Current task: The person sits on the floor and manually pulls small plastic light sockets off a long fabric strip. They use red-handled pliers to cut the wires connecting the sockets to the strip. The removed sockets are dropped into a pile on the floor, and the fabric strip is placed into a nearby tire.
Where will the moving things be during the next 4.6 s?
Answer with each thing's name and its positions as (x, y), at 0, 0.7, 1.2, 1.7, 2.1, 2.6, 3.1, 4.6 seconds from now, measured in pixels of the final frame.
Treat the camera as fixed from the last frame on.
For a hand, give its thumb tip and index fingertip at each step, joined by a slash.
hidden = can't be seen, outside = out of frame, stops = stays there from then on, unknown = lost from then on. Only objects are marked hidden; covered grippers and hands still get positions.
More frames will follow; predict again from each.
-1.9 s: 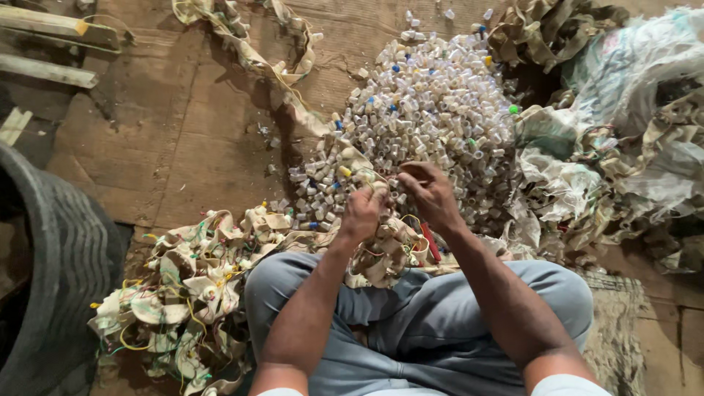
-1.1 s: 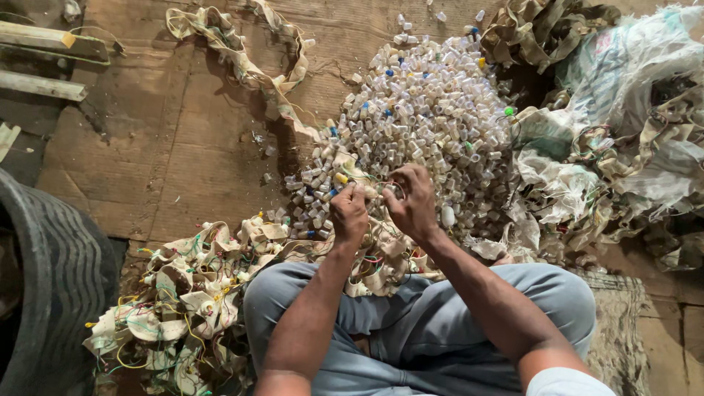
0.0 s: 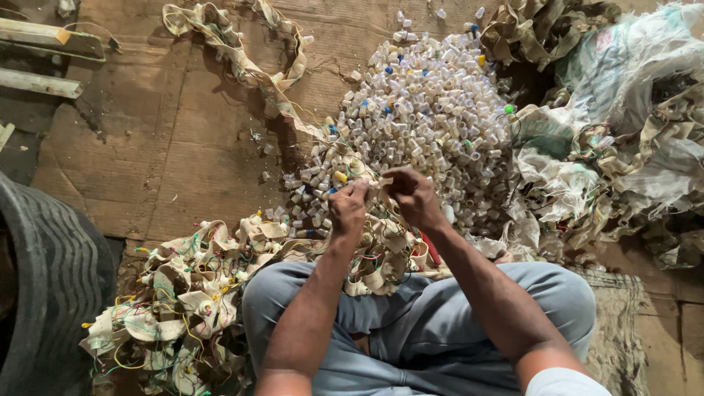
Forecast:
left hand: (362, 179)/(369, 184) (391, 207)/(386, 212) (359, 182)/(370, 186) (362, 183)/(370, 193) (365, 182)/(368, 200) (343, 172)/(353, 170) (364, 189)/(363, 190) (367, 184)/(367, 188)
right hand: (391, 184)/(387, 180) (386, 177)/(383, 173) (379, 182)/(379, 177) (382, 182)/(381, 178) (416, 173)/(411, 154) (381, 186)/(373, 188) (376, 180)/(374, 176) (386, 172)/(381, 167)

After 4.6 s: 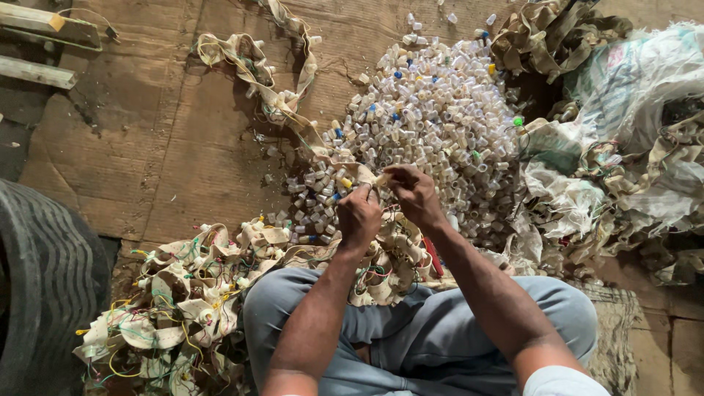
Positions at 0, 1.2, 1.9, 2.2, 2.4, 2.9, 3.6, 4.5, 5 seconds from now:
long beige fabric strip with wires and sockets: (367, 177) (358, 184) (355, 170) (354, 168) (356, 169) (358, 169) (366, 165) (346, 157) (348, 159)
left hand: (372, 190)/(371, 194) (352, 176)/(349, 176) (364, 182)/(360, 182) (363, 182)/(363, 182) (364, 183)/(363, 184) (365, 181)/(364, 182) (350, 176)/(360, 172) (353, 176)/(347, 171) (354, 176)/(349, 171)
right hand: (393, 179)/(388, 173) (373, 200)/(373, 193) (380, 173)/(380, 168) (369, 171)/(371, 179) (377, 170)/(376, 167) (377, 171)/(377, 162) (389, 165)/(385, 174) (365, 164)/(359, 160) (366, 159)/(362, 157)

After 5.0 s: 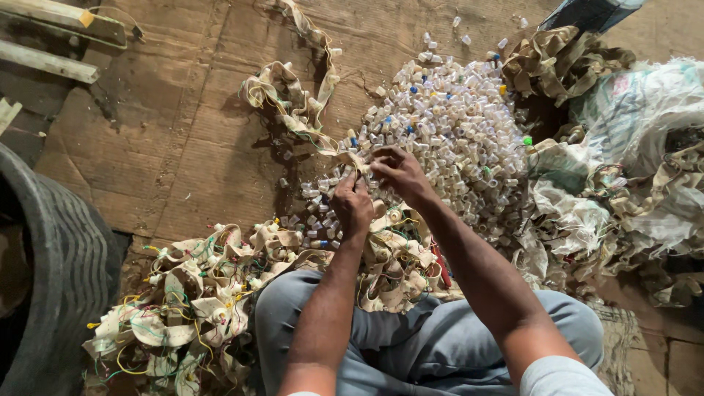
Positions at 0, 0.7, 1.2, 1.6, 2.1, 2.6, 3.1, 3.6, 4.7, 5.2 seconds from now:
left hand: (361, 180)/(356, 175) (360, 177)/(363, 186) (348, 177)/(357, 175) (354, 179)/(364, 181) (357, 174)/(363, 182) (357, 174)/(362, 179) (362, 175)/(365, 185) (357, 177)/(366, 183) (365, 175)/(368, 185) (378, 180)/(373, 189)
right hand: (374, 163)/(370, 161) (374, 173)/(374, 167) (387, 190)/(384, 178) (367, 156)/(369, 170) (370, 171)/(368, 174) (375, 172)/(376, 177) (390, 161)/(387, 147) (352, 149)/(357, 155) (380, 176)/(381, 165) (383, 170)/(383, 158)

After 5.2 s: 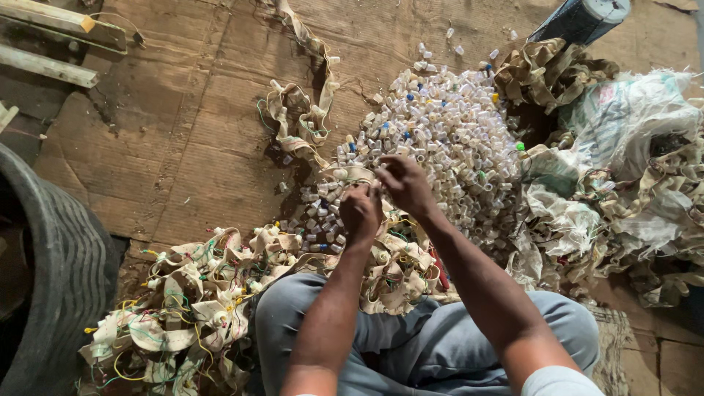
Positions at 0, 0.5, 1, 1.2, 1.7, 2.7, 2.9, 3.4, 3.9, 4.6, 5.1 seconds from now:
long beige fabric strip with wires and sockets: (361, 176) (345, 164) (352, 173) (356, 171) (358, 176) (365, 222) (382, 221) (347, 133) (356, 182) (385, 216) (364, 232)
left hand: (375, 184)/(370, 192) (357, 174)/(363, 180) (353, 176)/(346, 182) (353, 175)/(350, 181) (348, 174)/(357, 182) (305, 164)/(315, 161) (280, 144)/(292, 140) (322, 102)/(318, 107) (363, 204)/(352, 217) (374, 242)/(379, 242) (357, 226)/(366, 228)
right hand: (380, 173)/(379, 162) (361, 156)/(360, 162) (371, 173)/(370, 169) (371, 171)/(371, 168) (404, 167)/(399, 150) (393, 284)/(396, 262) (428, 246)/(419, 226) (376, 134)/(389, 106) (397, 267)/(398, 229) (431, 193)/(436, 166) (381, 252)/(377, 245)

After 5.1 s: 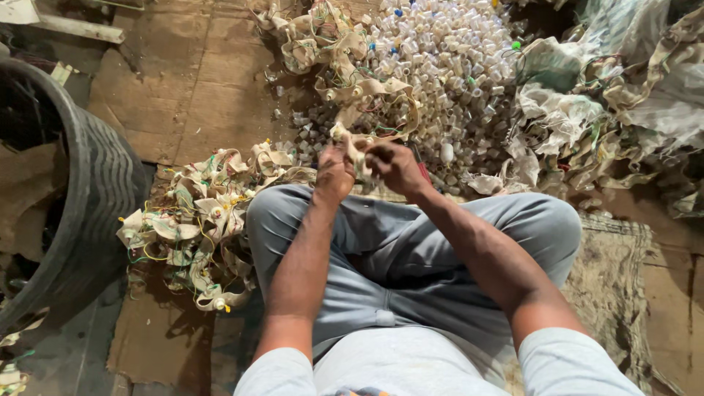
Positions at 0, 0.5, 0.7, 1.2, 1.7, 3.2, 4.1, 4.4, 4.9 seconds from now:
long beige fabric strip with wires and sockets: (354, 143) (361, 142) (360, 150) (362, 146) (363, 145) (348, 117) (301, 105) (304, 105) (228, 124)
left hand: (350, 140)/(360, 143) (355, 145)/(364, 142) (341, 142)/(354, 140) (373, 152)/(373, 163) (375, 151)/(372, 161) (346, 114)/(353, 113) (278, 107)/(280, 104) (275, 141)/(280, 137) (202, 114)/(211, 119)
right hand: (368, 157)/(366, 153) (392, 147)/(390, 140) (373, 180)/(370, 167) (384, 164)/(381, 169) (383, 154)/(380, 158) (356, 176)/(350, 165) (285, 114)/(290, 123) (298, 97)/(302, 101) (262, 213)/(244, 169)

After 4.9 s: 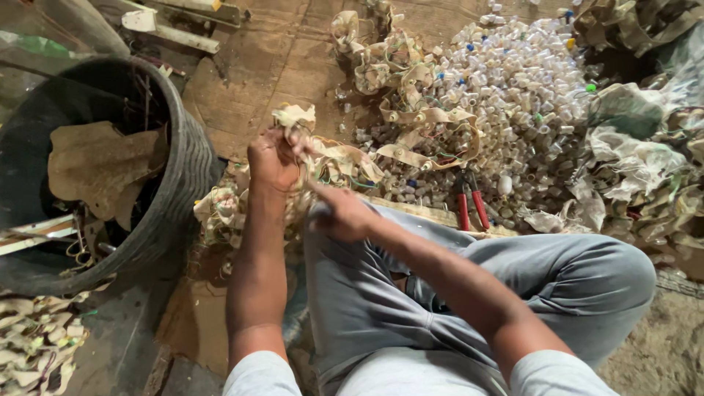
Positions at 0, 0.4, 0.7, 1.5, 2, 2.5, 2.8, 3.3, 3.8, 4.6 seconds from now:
long beige fabric strip with wires and sockets: (299, 137) (315, 148) (309, 157) (302, 160) (346, 146) (401, 157) (427, 174) (448, 144) (411, 136) (412, 144)
red-handled pliers: (470, 202) (470, 202) (470, 202) (470, 202) (470, 202) (470, 202) (470, 202) (470, 202) (460, 206) (479, 230)
left hand: (279, 127)/(286, 132) (293, 138)/(296, 143) (279, 143)/(286, 149) (280, 138)/(291, 134) (326, 150)/(330, 134) (332, 195)/(340, 208) (359, 224)/(359, 215) (455, 177)/(458, 178) (401, 144)/(408, 143) (407, 139)/(414, 138)
right hand: (318, 222)/(308, 180) (333, 232)/(326, 207) (326, 198)/(324, 185) (324, 184)/(317, 181) (358, 147)/(358, 151) (511, 87)/(504, 102) (499, 106)/(488, 112) (495, 127)/(488, 132) (463, 205)/(477, 196) (474, 234)/(475, 239)

